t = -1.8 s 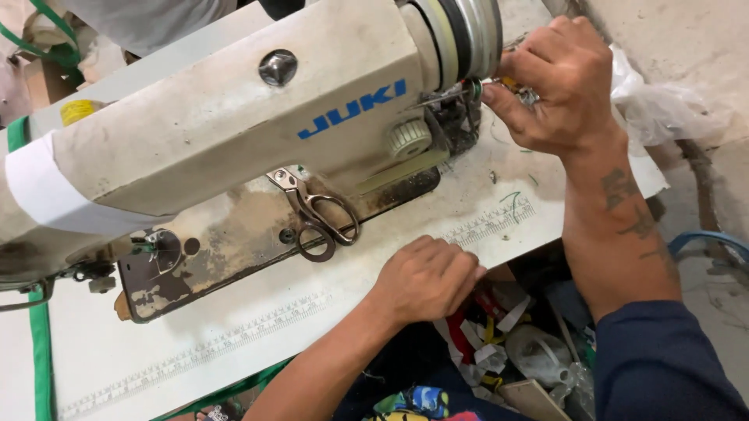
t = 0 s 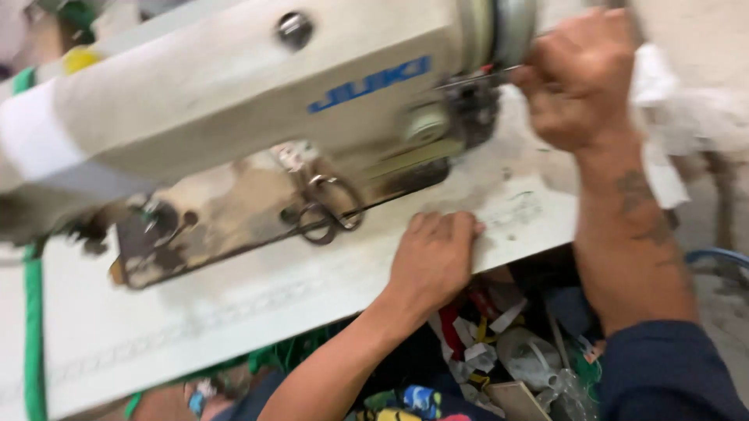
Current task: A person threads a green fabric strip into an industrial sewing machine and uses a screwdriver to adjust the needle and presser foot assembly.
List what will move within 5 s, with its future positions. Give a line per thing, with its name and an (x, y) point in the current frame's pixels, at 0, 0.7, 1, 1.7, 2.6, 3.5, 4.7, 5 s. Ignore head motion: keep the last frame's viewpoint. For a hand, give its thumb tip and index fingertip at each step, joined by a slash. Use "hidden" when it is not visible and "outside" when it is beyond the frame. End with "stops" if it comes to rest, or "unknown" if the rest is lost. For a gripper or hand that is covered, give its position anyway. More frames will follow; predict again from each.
screwdriver with black and yellow handle: (527, 68) (531, 73) (555, 123) (584, 270) (528, 252) (418, 299) (429, 172) (421, 169)
small metal bobbin with green thread: (496, 76) (489, 77) (512, 121) (494, 265) hidden hidden hidden hidden
left hand: (480, 229)/(466, 235) (484, 234)/(470, 245) (505, 235)/(487, 206) (510, 274)/(512, 255) (450, 259)/(458, 249) (391, 335)/(368, 310) (252, 344)/(252, 340) (294, 389)/(340, 383)
right hand: (515, 63)/(545, 77) (501, 73)/(529, 70) (516, 121)/(558, 105) (536, 252)/(551, 222) (502, 261)/(503, 200) (429, 324)/(417, 284) (432, 180)/(437, 157) (331, 390)/(303, 299)

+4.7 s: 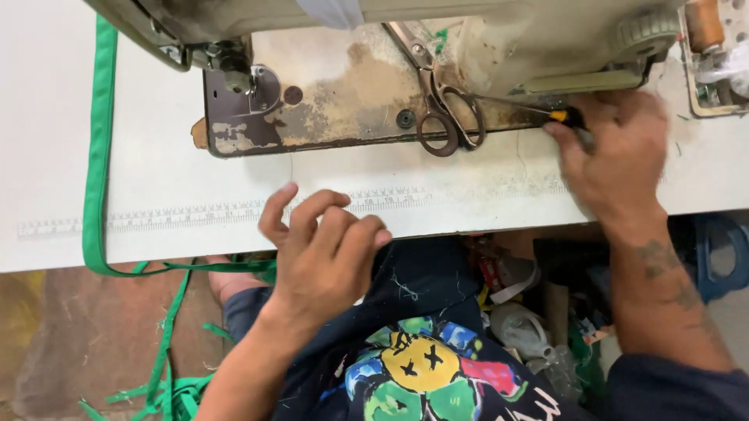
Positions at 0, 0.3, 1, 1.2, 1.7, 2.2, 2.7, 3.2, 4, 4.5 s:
small metal bobbin with green thread: hidden hidden (409, 250) (430, 246) (437, 257) (429, 261) (419, 256) (401, 270) (375, 288) (370, 275)
left hand: (389, 231)/(375, 230) (462, 275)/(490, 283) (413, 256)/(411, 240) (426, 251)/(428, 231) (428, 255)/(440, 242) (436, 280)/(429, 254) (422, 265)/(413, 249) (396, 271)/(390, 267) (381, 304)/(377, 272) (376, 285)/(365, 274)
right hand: (553, 125)/(570, 100) (443, 296)/(427, 204) (477, 287)/(465, 297) (480, 291)/(465, 298) (478, 297)/(463, 296) (466, 310)/(454, 313) (460, 308)/(449, 309) (425, 322)/(435, 321) (428, 301)/(417, 301) (390, 299)/(396, 296)

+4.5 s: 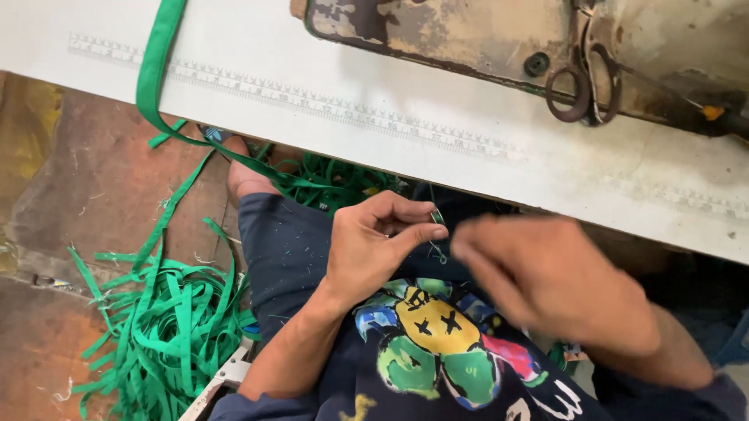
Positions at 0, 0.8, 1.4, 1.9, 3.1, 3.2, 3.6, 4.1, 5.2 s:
screwdriver with black and yellow handle: (709, 111) (709, 111) (709, 111) (709, 111) (659, 243) (619, 235) (538, 226) (695, 246) (525, 213)
small metal bobbin with green thread: (438, 219) (441, 233) (436, 233) (434, 230) hidden hidden hidden (418, 193) (507, 201)
left hand: (441, 231)/(431, 216) (442, 242)/(439, 223) (439, 239)/(432, 224) (437, 238)/(428, 220) (543, 201)/(563, 191) (561, 205)/(594, 182) (480, 204)/(478, 201) (421, 208)/(450, 172) (466, 182)/(483, 172)
right hand: (458, 249)/(459, 249) (446, 257)/(447, 265) (451, 266)/(452, 265) (449, 244)/(445, 246) (655, 267)/(665, 225) (617, 262)/(620, 216) (550, 260)/(542, 211) (639, 259)/(638, 218) (511, 212)/(501, 176)

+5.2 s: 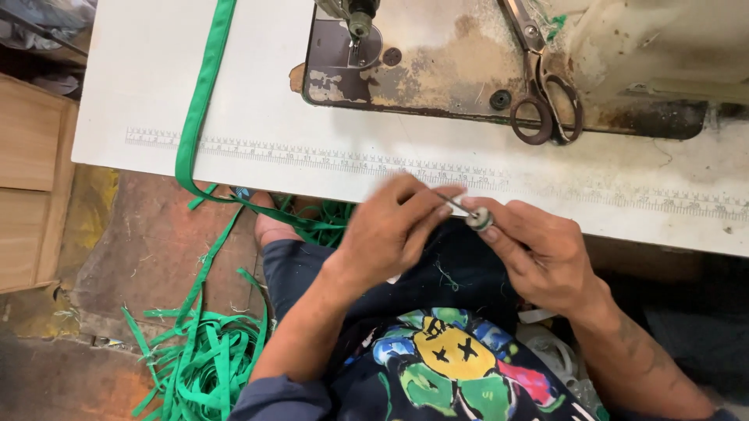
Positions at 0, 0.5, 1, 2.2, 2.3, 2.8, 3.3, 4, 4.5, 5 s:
screwdriver with black and yellow handle: (491, 227) outside outside outside outside outside outside outside outside outside
small metal bobbin with green thread: (479, 219) outside outside outside outside outside outside outside stops
left hand: (441, 206)/(456, 196) (632, 234)/(656, 236) (689, 167)/(713, 161) (705, 164)/(711, 171) (702, 171)/(705, 182) (685, 178)/(690, 184) (682, 187)/(685, 192) (688, 191)/(689, 199) (685, 196)/(688, 183) (677, 193)/(683, 186)
right hand: (485, 228)/(468, 197) outside outside outside outside outside outside outside unknown

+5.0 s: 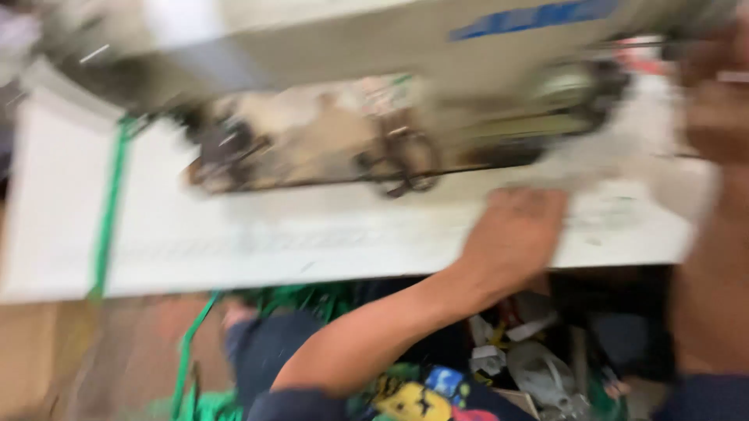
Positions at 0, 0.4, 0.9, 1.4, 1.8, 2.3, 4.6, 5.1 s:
screwdriver with black and yellow handle: (691, 41) (667, 59) (657, 60) (658, 62) (661, 61) (663, 60) hidden (667, 58)
left hand: (549, 223)/(551, 215) (550, 214)/(550, 215) (537, 214)/(548, 213) (536, 214)/(545, 215) (532, 214)/(546, 216) (532, 213)/(546, 214) (557, 212)/(555, 209) (531, 214)/(548, 214)
right hand: (671, 68)/(686, 69) (653, 47)/(681, 60) (647, 49)/(674, 61) (651, 47)/(679, 64) (655, 47)/(680, 63) (660, 46)/(686, 62) unknown

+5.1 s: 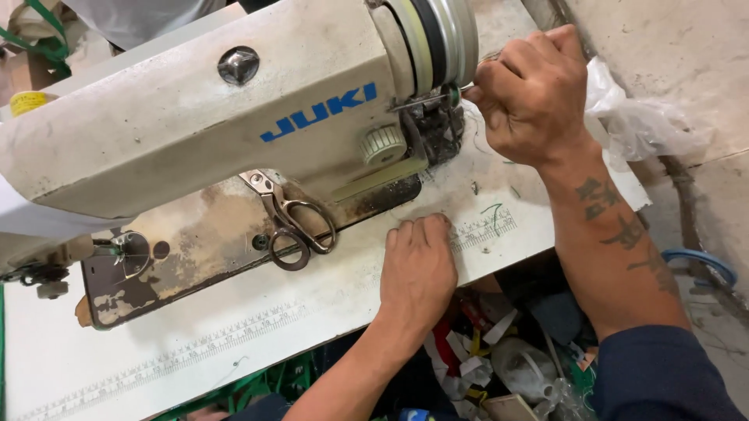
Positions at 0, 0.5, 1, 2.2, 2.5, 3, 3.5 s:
left hand: (427, 238)/(442, 233) (428, 237)/(441, 228) (441, 230)/(431, 192) (448, 232)/(439, 195) (441, 234)/(433, 195) (445, 232)/(438, 196) (444, 229)/(437, 199)

